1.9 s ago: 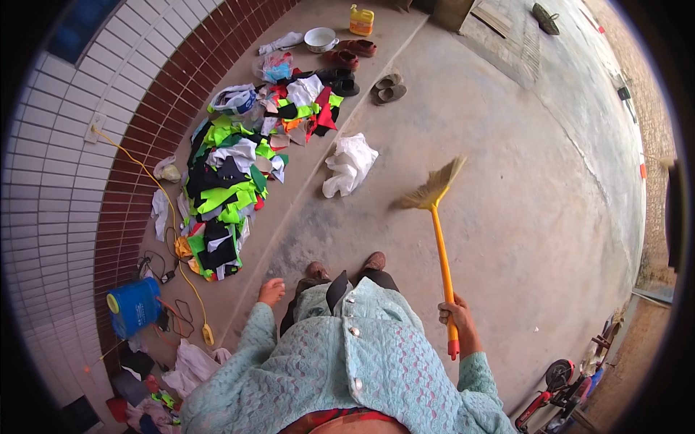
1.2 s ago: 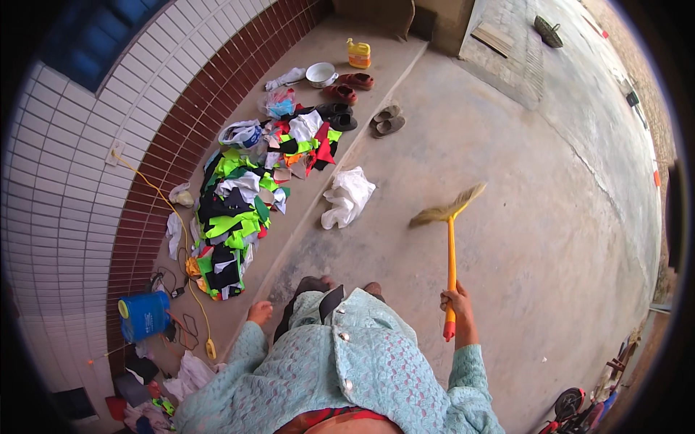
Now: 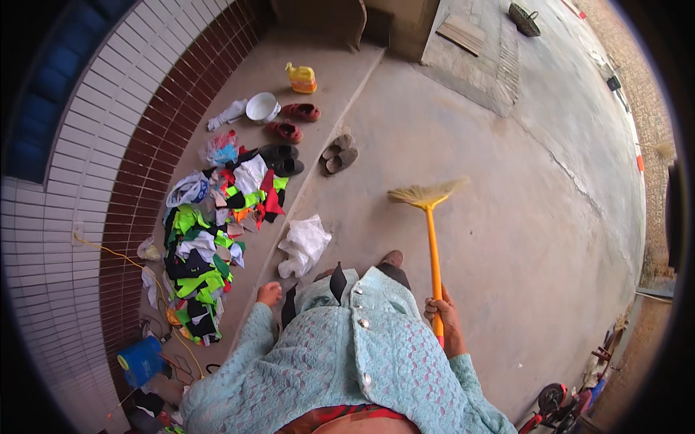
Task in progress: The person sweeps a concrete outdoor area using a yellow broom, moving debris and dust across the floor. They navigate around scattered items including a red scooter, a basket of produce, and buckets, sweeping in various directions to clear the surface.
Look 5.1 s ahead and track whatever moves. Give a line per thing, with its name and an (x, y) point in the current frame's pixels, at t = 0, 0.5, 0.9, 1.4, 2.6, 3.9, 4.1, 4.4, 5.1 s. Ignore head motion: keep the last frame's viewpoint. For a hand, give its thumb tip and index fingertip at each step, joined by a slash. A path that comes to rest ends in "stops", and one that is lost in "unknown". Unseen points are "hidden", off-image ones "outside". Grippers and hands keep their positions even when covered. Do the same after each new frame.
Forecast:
yellow broom: (432, 239) (442, 204) (491, 171) (458, 101) (495, 84) (521, 97) (526, 106) (544, 109) (521, 112)
left hand: (280, 288)/(279, 284) (298, 262)/(296, 258) (322, 236)/(323, 236) (360, 154)/(358, 154) (406, 92)/(404, 94) (424, 90)/(420, 93) (420, 83)/(415, 86) (418, 91)/(413, 93) (421, 84)/(417, 87)
right hand: (434, 303)/(440, 281) (459, 244)/(459, 236) (504, 215)/(507, 205) (475, 146)/(476, 139) (520, 112)/(515, 116) (544, 124)/(538, 126) (543, 127)/(539, 128) (547, 121)/(546, 125) (537, 131)/(533, 135)

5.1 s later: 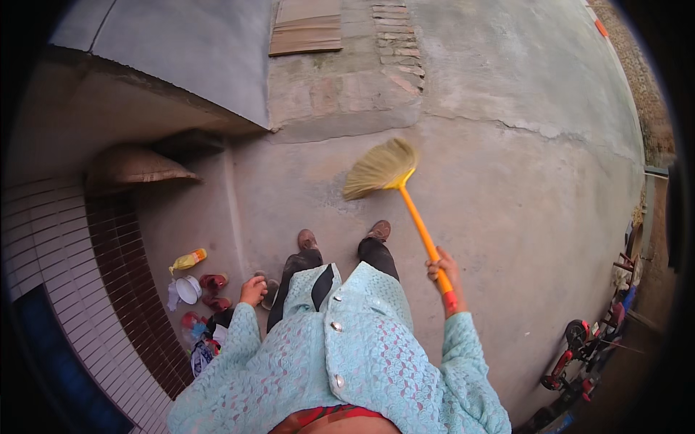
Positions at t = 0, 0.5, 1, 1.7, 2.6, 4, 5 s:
yellow broom: (414, 213) (470, 170) (424, 198) (496, 185) (557, 126) (556, 132) (496, 136)
left hand: (264, 284)/(264, 279) (268, 284)/(269, 279) (264, 277)/(265, 271) (279, 256)/(278, 251) (347, 168)/(344, 165) (415, 171)/(405, 171) (369, 166)/(364, 166)
right hand: (437, 263)/(439, 246) (469, 236)/(478, 214) (457, 241)/(450, 230) (496, 228)/(494, 226) (565, 188)/(563, 180) (582, 159)/(575, 156) (558, 211)/(546, 197)

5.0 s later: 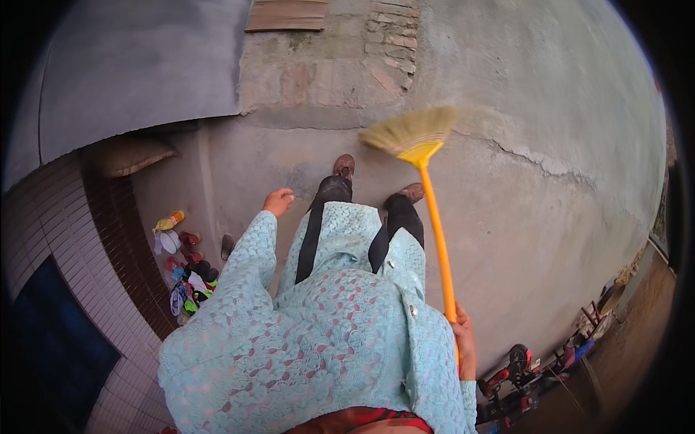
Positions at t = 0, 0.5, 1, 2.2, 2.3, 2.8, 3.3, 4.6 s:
yellow broom: (432, 206) (458, 187) (424, 216) (472, 291) (452, 311) (426, 268) (461, 314) (477, 317)
left hand: (292, 197)/(291, 193) (277, 211)/(276, 206) (296, 208)/(295, 201) outside outside (448, 372)/(446, 366) (447, 328)/(451, 322) (453, 312)/(454, 307)
right hand: (445, 323)/(452, 296) (452, 265)/(466, 239) (421, 315)/(434, 286) (405, 336)/(408, 332) (393, 337)/(395, 335) (406, 267)/(404, 273) (399, 344)/(401, 338) (442, 322)/(445, 317)

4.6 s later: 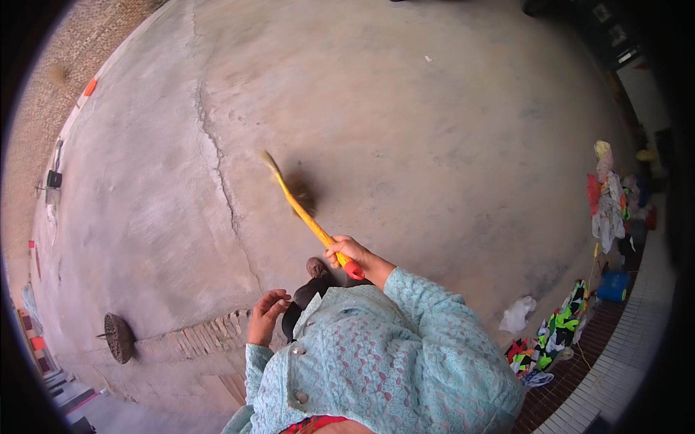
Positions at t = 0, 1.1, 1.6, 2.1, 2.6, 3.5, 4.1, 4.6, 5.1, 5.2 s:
yellow broom: (302, 214) (499, 173) (435, 90) (529, 115) (505, 99) (523, 51) (497, 43) (441, 9) (466, 8) (469, 14)
left hand: (283, 301)/(285, 294) (286, 254)/(286, 255) (328, 189)/(328, 191) (362, 116)/(360, 118) (387, 124)/(384, 128) (405, 74)/(402, 78) (432, 70)/(429, 74) (427, 63)/(423, 67) (464, 21)/(463, 26) (476, 18)/(477, 26)
right hand: (330, 254)/(329, 249) (487, 189)/(488, 193) (461, 129)/(457, 128) (535, 145)/(534, 142) (501, 117)/(502, 117) (535, 67)/(533, 66) (497, 52)/(499, 53) (457, 21)/(454, 23) (483, 19)/(479, 19) (479, 23)/(477, 23)

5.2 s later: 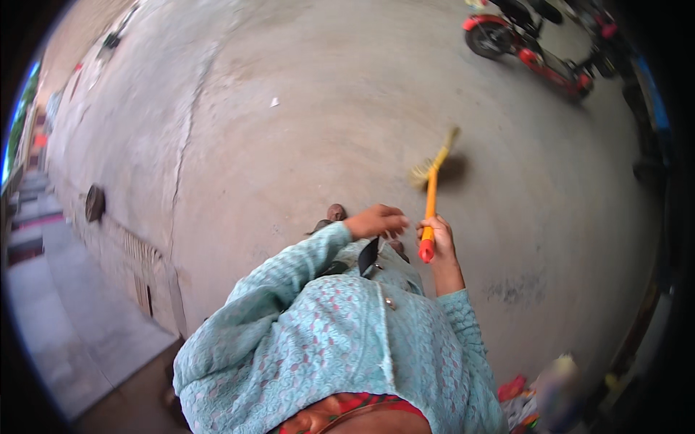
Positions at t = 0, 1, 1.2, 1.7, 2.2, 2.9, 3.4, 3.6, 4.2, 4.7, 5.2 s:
yellow broom: (432, 192) (306, 190) (259, 175) (241, 145) (303, 136) (285, 66) (381, 75) (325, 70) (280, 21) (401, 34) (326, 20)
left hand: (405, 220)/(403, 228) (283, 238)/(281, 225) (256, 220)/(255, 216) (241, 226)/(240, 205) (276, 202)/(276, 187) (275, 137)/(270, 124) (346, 117)/(336, 115) (309, 116)/(294, 116) (277, 57)/(276, 57) (360, 46)/(368, 51) (293, 48)/(295, 50)
right hand: (425, 221)/(426, 218) (403, 211)/(402, 206) (391, 203)/(390, 196) (355, 143)/(357, 136) (409, 162)/(409, 159) (489, 197)/(487, 199) (485, 156)/(483, 157) (466, 117)/(463, 117) (474, 117)/(473, 121) (465, 90)/(462, 93) (461, 97)/(459, 100)

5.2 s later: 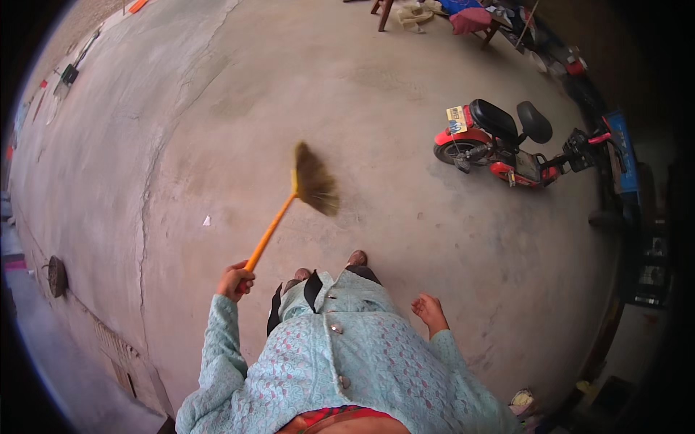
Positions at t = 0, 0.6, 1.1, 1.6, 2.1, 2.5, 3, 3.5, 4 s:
yellow broom: (282, 212) (220, 192) (360, 188) (302, 174) (261, 137) (330, 102) (266, 86) (282, 33) (355, 38)
left hand: (251, 276)/(252, 263) (225, 273)/(222, 255) (319, 243)/(323, 232) (292, 230)/(290, 223) (272, 210)/(261, 199) (308, 152)/(307, 146) (276, 124)/(266, 126) (278, 63)/(270, 67) (329, 55)/(333, 59)
right hand: (423, 294)/(420, 293) (424, 290)/(422, 288) (431, 282)/(428, 279) (439, 272)/(436, 274) (430, 175)/(426, 170) (421, 169)/(418, 170) (422, 122)/(418, 125) (412, 73)/(410, 77) (421, 87)/(420, 92)

